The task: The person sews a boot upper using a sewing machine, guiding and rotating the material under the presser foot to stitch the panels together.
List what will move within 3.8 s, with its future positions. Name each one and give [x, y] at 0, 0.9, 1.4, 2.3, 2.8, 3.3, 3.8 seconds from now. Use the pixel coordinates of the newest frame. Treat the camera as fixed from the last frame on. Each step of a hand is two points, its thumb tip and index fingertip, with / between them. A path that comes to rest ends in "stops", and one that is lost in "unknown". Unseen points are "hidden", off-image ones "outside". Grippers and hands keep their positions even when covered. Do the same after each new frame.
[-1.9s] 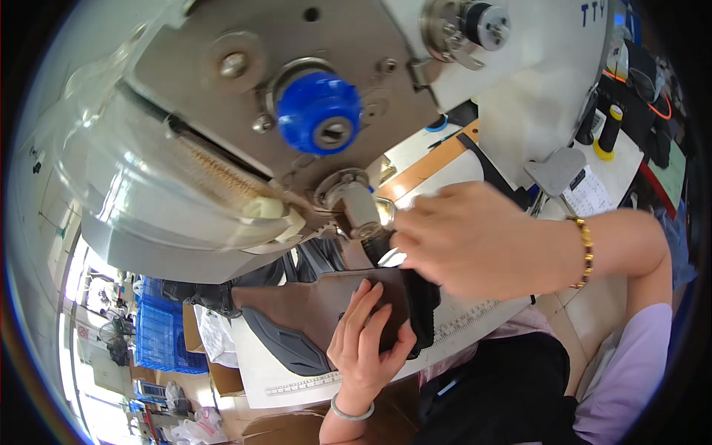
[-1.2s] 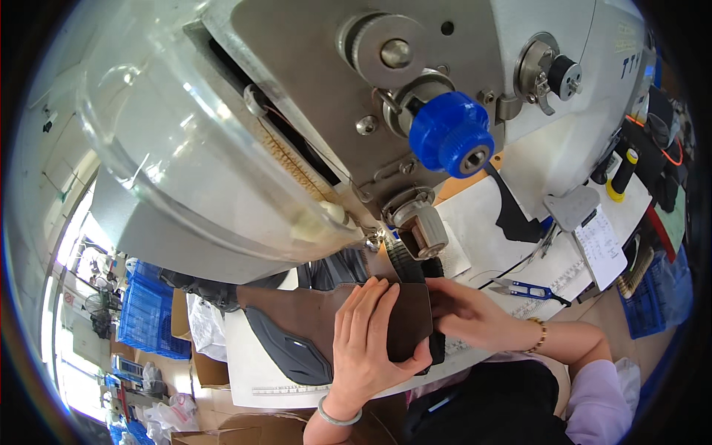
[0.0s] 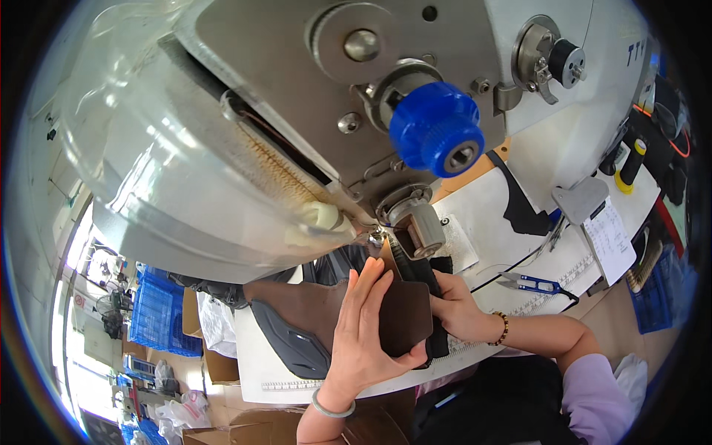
left hand: [414, 333]/[391, 273] [419, 330]/[399, 271] [428, 331]/[403, 276] [418, 321]/[412, 278] [418, 320]/[411, 279] [423, 319]/[409, 278] [421, 315]/[403, 271]
right hand: [412, 295]/[396, 284] [412, 310]/[399, 282] [420, 312]/[406, 289] [413, 304]/[402, 268] [415, 306]/[403, 276] [417, 313]/[406, 277] [417, 306]/[404, 270]

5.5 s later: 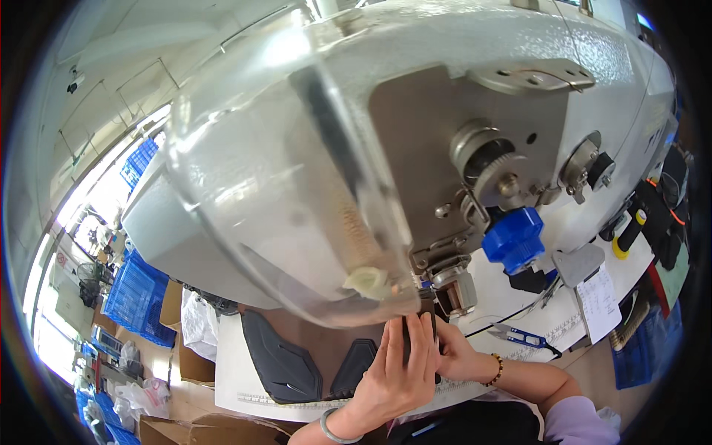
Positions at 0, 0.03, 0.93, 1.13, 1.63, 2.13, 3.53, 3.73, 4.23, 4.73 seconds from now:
brown and black boot upper: [332, 350] [332, 350] [330, 346] [327, 355] [320, 351] [311, 344] [343, 330] [345, 322] [359, 325] [370, 312]
left hand: [427, 346]/[420, 321] [426, 346]/[421, 320] [423, 331]/[417, 306] [424, 333]/[418, 308] [412, 336]/[416, 306] [402, 332]/[409, 308] [394, 316]/[399, 305] [394, 314]/[399, 305] [379, 311]/[380, 311] [394, 299]/[387, 297]
right hand: [414, 358]/[407, 317] [414, 357]/[407, 318] [407, 353]/[407, 328] [408, 356]/[407, 332] [401, 350]/[403, 331] [391, 348]/[390, 319] [447, 275]/[428, 268] [448, 274]/[429, 268] [458, 287]/[437, 282] [512, 340]/[517, 326]

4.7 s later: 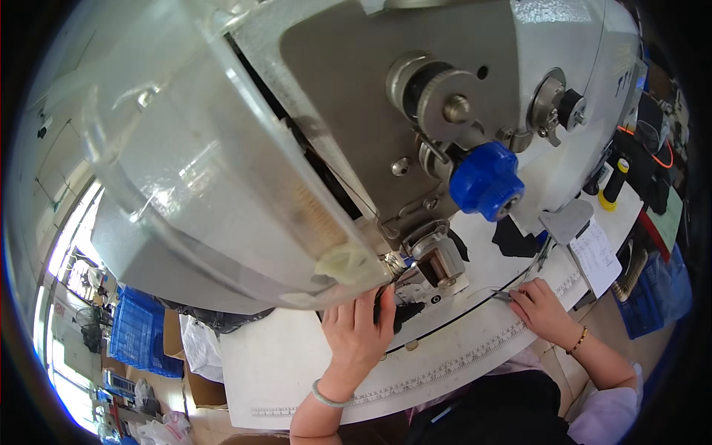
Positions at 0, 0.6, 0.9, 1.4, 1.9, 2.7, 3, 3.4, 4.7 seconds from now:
brown and black boot upper: [362, 306] [344, 301] [343, 300] [340, 304] [349, 308] [351, 310] [355, 310] [369, 314] [353, 298]
blue thread snips with black strap: [512, 297] [449, 281] [435, 272] [466, 247] [457, 238] [456, 241] [456, 243] hidden [436, 229]
left hand: [384, 289]/[376, 287] [378, 292]/[375, 277] [377, 286]/[367, 275] [378, 298]/[379, 284] [371, 300]/[379, 299] [373, 296]/[374, 298] [366, 296]/[364, 299] [345, 302]/[348, 289] [342, 296]/[352, 270]
right hand: [513, 310]/[515, 295] [448, 297]/[440, 268] [431, 287]/[432, 265] [471, 263]/[470, 233] [448, 250]/[420, 247] [447, 244]/[418, 239] [444, 247]/[416, 238] [425, 240]/[418, 228] [423, 240]/[406, 228]

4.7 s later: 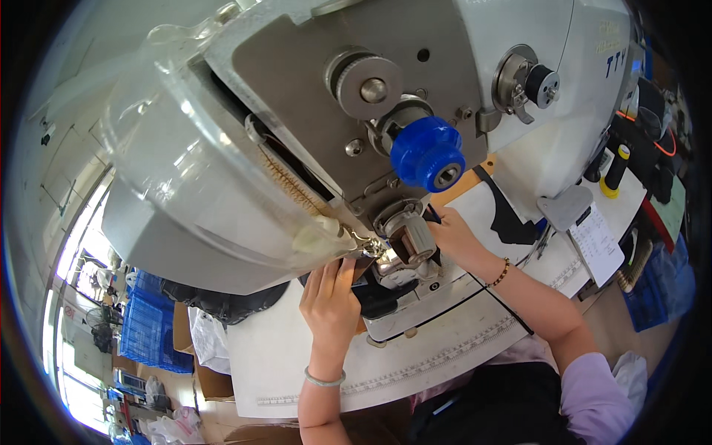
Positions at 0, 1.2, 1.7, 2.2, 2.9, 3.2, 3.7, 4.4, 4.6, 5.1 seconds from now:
brown and black boot upper: [350, 284] [332, 290] [324, 291] [315, 297] [329, 253] [323, 260] [334, 252] [330, 258] [331, 260] [325, 263]
blue thread snips with black strap: [432, 216] hidden hidden hidden hidden [470, 226] [489, 297] stops
left hand: [340, 282]/[348, 256] [350, 294]/[356, 261] [344, 294]/[349, 267] [358, 285]/[352, 257] [261, 278]/[269, 273] [250, 287]/[269, 271] [260, 276]/[279, 254] [277, 254]/[291, 238] [279, 253]/[281, 238] [265, 219]/[280, 192]
right hand: [419, 226]/[403, 215] [408, 222]/[395, 216] [405, 224]/[398, 217] [388, 204]/[379, 198] [442, 178]/[428, 182] [479, 201]/[467, 210] [479, 285]/[476, 259] [400, 323]/[396, 310] [404, 317]/[400, 301] [405, 321]/[395, 315]

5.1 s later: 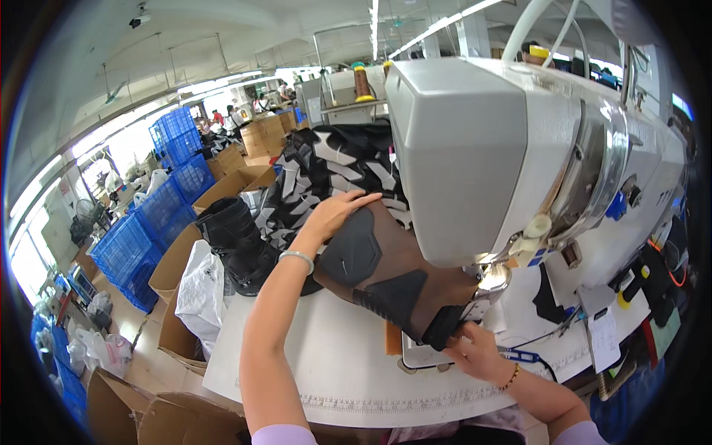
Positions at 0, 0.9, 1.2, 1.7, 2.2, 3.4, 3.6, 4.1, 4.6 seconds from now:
brown and black boot upper: [395, 276] [394, 280] [393, 282] [395, 281] [397, 311] [376, 309] [410, 310] [425, 307] [411, 311]
left hand: [346, 213]/[374, 196] [356, 221]/[356, 222] [357, 220]/[358, 219] [352, 218]/[359, 210] [355, 242]/[364, 235] [275, 288]/[278, 276] [259, 288]/[263, 278] [456, 307]/[460, 275] [453, 323]/[462, 306]
right hand: [446, 353]/[442, 344] [448, 351]/[446, 343] [449, 354]/[446, 345] [449, 355]/[443, 349] [440, 357]/[433, 347] [452, 363]/[460, 346] [449, 366]/[463, 347] [460, 323]/[457, 326] [461, 328]/[460, 317]

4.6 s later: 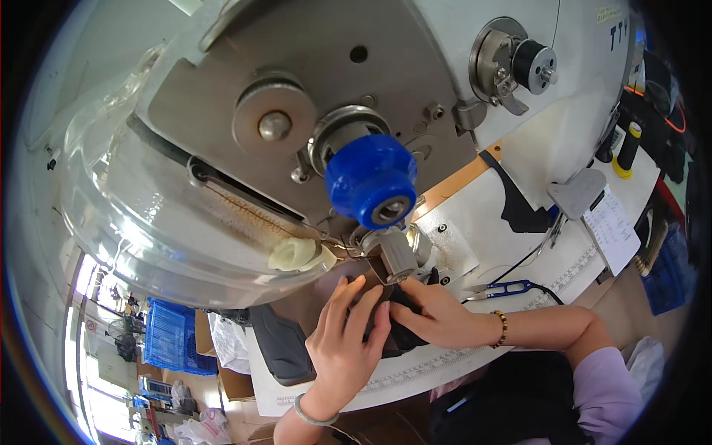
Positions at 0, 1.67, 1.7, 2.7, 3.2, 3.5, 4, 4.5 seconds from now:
brown and black boot upper: [323, 315] [321, 320] [321, 322] [320, 328] [323, 323] [322, 324] [324, 325] [329, 329]
left hand: [378, 307]/[374, 291] [382, 321]/[388, 291] [383, 320]/[388, 291] [393, 303]/[387, 286] [374, 314]/[374, 292] [379, 330]/[375, 299] [391, 311]/[370, 277] [381, 297]/[378, 280]
right hand: [391, 309]/[392, 292] [398, 317]/[403, 311] [398, 316]/[403, 311] [403, 312]/[405, 309] [410, 322]/[402, 312] [429, 337]/[417, 326] [420, 337]/[410, 330] [407, 332]/[424, 324]

